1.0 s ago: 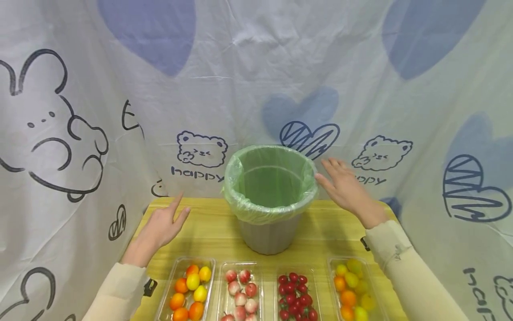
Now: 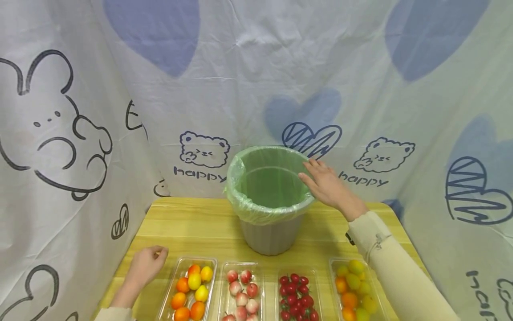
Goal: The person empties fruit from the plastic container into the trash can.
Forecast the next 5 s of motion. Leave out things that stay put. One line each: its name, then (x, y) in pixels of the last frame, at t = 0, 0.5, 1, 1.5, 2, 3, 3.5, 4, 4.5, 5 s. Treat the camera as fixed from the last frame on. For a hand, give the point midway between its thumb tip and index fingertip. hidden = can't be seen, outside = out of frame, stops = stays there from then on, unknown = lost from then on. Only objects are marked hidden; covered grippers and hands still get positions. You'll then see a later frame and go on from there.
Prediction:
clear plastic container: (189, 293) (189, 293) (189, 293) (189, 293) (189, 294) (189, 262) (190, 220) (191, 197) (197, 182) (203, 171)
orange and yellow fruits: (192, 293) (192, 293) (192, 293) (191, 292) (192, 293) (191, 262) (190, 222) (193, 199) (198, 184) (204, 174)
left hand: (170, 244) (174, 262) (177, 268) (179, 269) (179, 270) (175, 246) (174, 210) (175, 188) (180, 176) (186, 165)

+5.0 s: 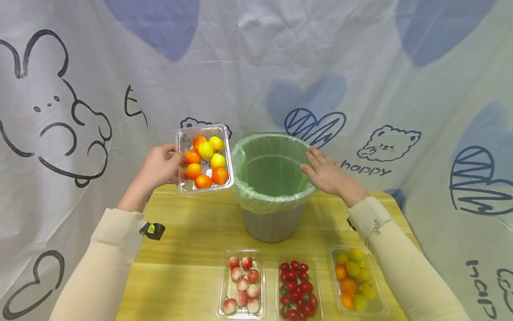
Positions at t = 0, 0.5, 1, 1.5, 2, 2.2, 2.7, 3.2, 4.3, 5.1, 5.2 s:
clear plastic container: (204, 160) (221, 145) (245, 143) (257, 142) (260, 140) (261, 138) (261, 134) (263, 135) (262, 131) stops
orange and yellow fruits: (205, 162) (222, 148) (245, 146) (257, 146) (259, 145) (260, 143) (260, 139) (263, 139) (260, 153) (261, 148) (261, 148)
left hand: (188, 153) (203, 140) (225, 136) (237, 135) (240, 131) (240, 129) (240, 125) stops

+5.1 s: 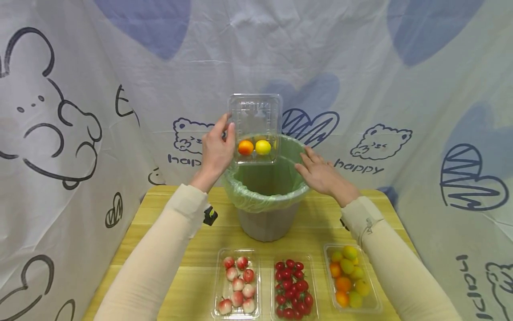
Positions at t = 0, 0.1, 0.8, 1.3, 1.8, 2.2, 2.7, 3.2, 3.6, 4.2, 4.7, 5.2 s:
clear plastic container: (256, 129) (256, 129) (259, 129) (258, 128) (257, 130) (247, 130) (231, 128) (215, 137) (201, 143) (186, 173) (175, 202) (176, 223)
left hand: (233, 121) (234, 121) (236, 120) (234, 120) (233, 121) (225, 123) (209, 122) (196, 130) (184, 133) (168, 161) (160, 191) (160, 209)

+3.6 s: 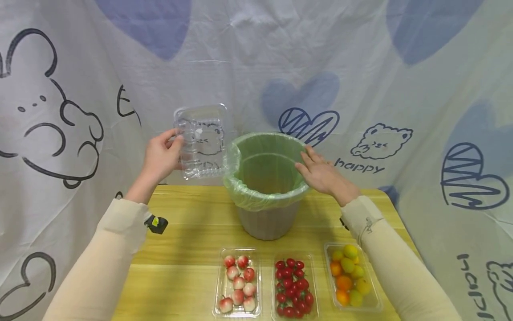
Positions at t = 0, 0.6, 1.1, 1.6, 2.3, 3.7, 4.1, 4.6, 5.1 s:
clear plastic container: (201, 143) (186, 172) (176, 201) (177, 221) (173, 249) (174, 270) stops
left hand: (185, 133) (169, 160) (160, 190) (161, 209) (160, 233) (164, 250) (157, 245) (160, 237) (190, 240)

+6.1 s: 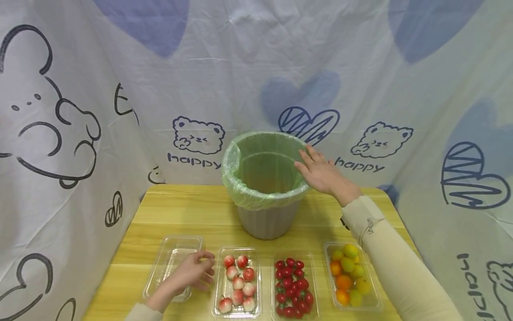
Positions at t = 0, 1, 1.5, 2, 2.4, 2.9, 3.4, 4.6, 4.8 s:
clear plastic container: (237, 282) (241, 282) (238, 272) (233, 263) (228, 256) (229, 251) (228, 246) (229, 194) (232, 186)
red and white fruits: (238, 284) (241, 283) (240, 272) (235, 263) (231, 256) (232, 251) (231, 248) (231, 198) (236, 190)
left hand: (215, 255) (224, 265) (221, 255) (215, 246) (211, 238) (211, 231) (210, 226) (206, 184) (210, 177)

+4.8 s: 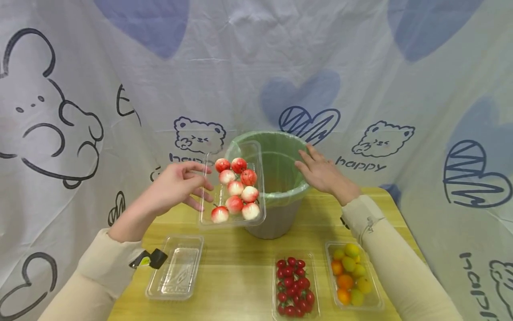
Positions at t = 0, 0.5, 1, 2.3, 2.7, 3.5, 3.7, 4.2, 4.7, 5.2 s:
clear plastic container: (232, 185) (243, 165) (252, 153) (262, 146) (262, 146) (260, 142) (261, 142) (259, 140) (260, 137) (260, 135)
red and white fruits: (236, 189) (245, 167) (252, 158) (262, 149) (263, 149) (260, 142) (261, 142) (260, 140) (261, 157) (256, 151)
left hand: (210, 177) (219, 158) (226, 150) (240, 141) (242, 140) (240, 137) (240, 136) (239, 134) stops

